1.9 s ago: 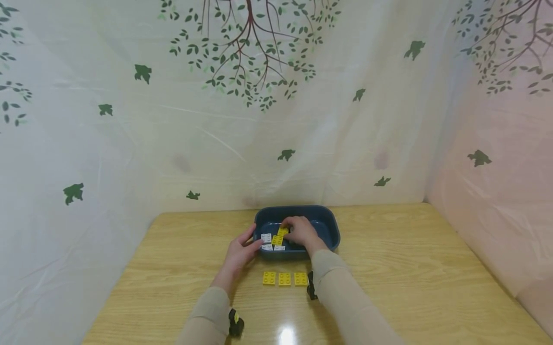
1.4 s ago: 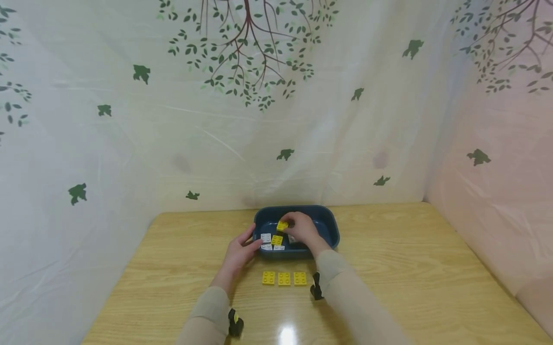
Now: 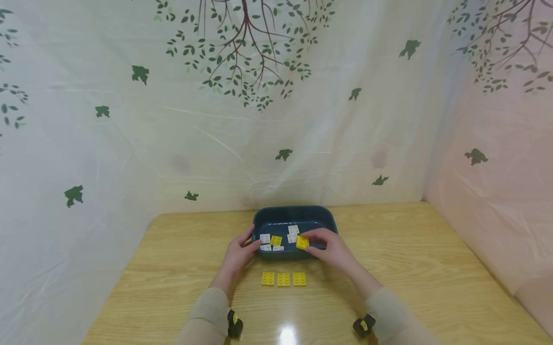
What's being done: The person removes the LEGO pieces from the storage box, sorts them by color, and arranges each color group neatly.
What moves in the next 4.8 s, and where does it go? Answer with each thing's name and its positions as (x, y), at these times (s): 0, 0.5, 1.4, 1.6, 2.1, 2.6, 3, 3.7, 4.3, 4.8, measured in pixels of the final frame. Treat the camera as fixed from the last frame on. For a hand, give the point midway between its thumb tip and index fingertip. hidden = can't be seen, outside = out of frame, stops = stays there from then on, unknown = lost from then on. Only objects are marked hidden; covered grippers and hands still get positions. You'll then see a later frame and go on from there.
yellow LEGO brick: (302, 243) (312, 252) (318, 272) (317, 274) stops
right hand: (304, 243) (315, 252) (319, 271) (318, 273) (315, 273) (314, 272) (314, 270) (288, 244) (280, 231) (277, 233)

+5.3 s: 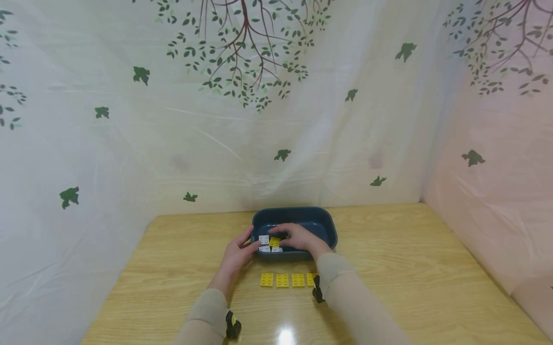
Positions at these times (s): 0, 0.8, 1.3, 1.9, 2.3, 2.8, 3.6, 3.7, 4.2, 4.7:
yellow LEGO brick: (275, 242) (276, 244) (278, 243) (280, 240) (279, 232) (283, 231) (306, 242) (309, 244) (320, 252) (325, 263)
right hand: (274, 238) (276, 243) (279, 242) (280, 241) (280, 232) (285, 230) (306, 243) (309, 246) (319, 253) (327, 264)

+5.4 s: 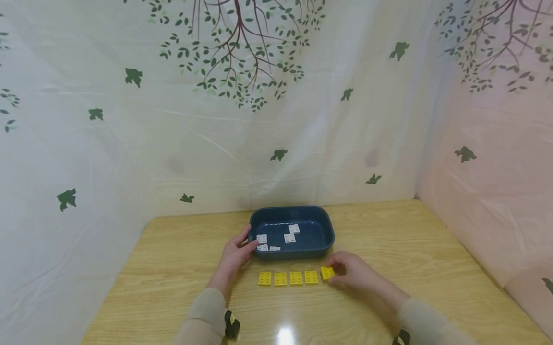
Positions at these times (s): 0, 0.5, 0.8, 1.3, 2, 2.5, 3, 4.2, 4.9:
right hand: (328, 274) (326, 276) (326, 276) (326, 276) (313, 255) (298, 236) (292, 233) (289, 237) (290, 241)

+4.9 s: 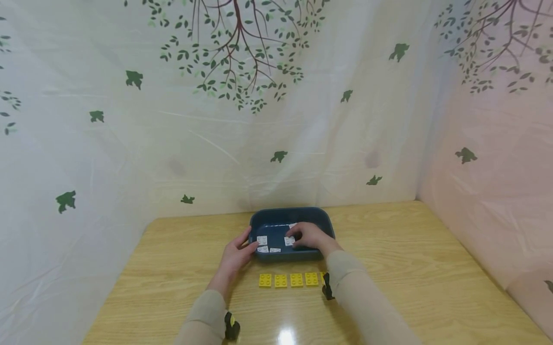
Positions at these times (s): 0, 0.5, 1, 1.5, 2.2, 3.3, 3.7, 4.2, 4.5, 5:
white LEGO brick: (289, 241) (291, 239) (288, 237) (289, 248) (279, 279) (265, 308) stops
right hand: (290, 242) (291, 239) (289, 238) (289, 249) (280, 279) (266, 309) (263, 312) (267, 299) (274, 269) (287, 234)

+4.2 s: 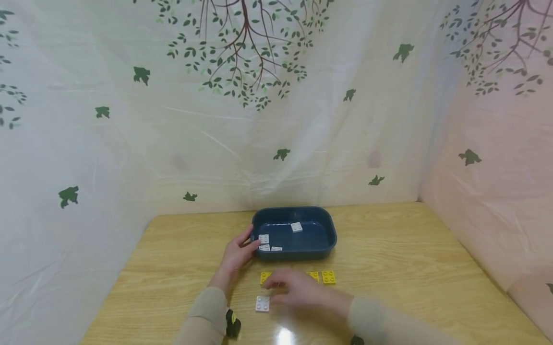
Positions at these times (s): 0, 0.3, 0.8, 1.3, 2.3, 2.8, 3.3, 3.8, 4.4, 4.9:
white LEGO brick: (296, 227) (296, 227) (296, 227) (296, 227) (297, 228) (295, 226) (298, 233) (296, 237) (291, 235) (289, 241)
right hand: (267, 294) (275, 265) (288, 230) (293, 224) (296, 226) (295, 228) (299, 233) (296, 237) (291, 236) (291, 243)

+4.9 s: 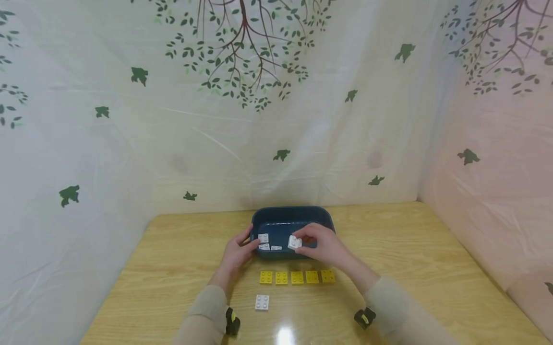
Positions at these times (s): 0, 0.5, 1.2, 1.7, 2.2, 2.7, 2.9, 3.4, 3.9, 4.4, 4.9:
white LEGO brick: (295, 242) (296, 258) (291, 280) (286, 290) (282, 302) stops
right hand: (295, 244) (296, 260) (290, 282) (285, 291) (280, 303) (278, 306) (279, 306) (281, 300) (281, 262) (278, 239) (275, 236)

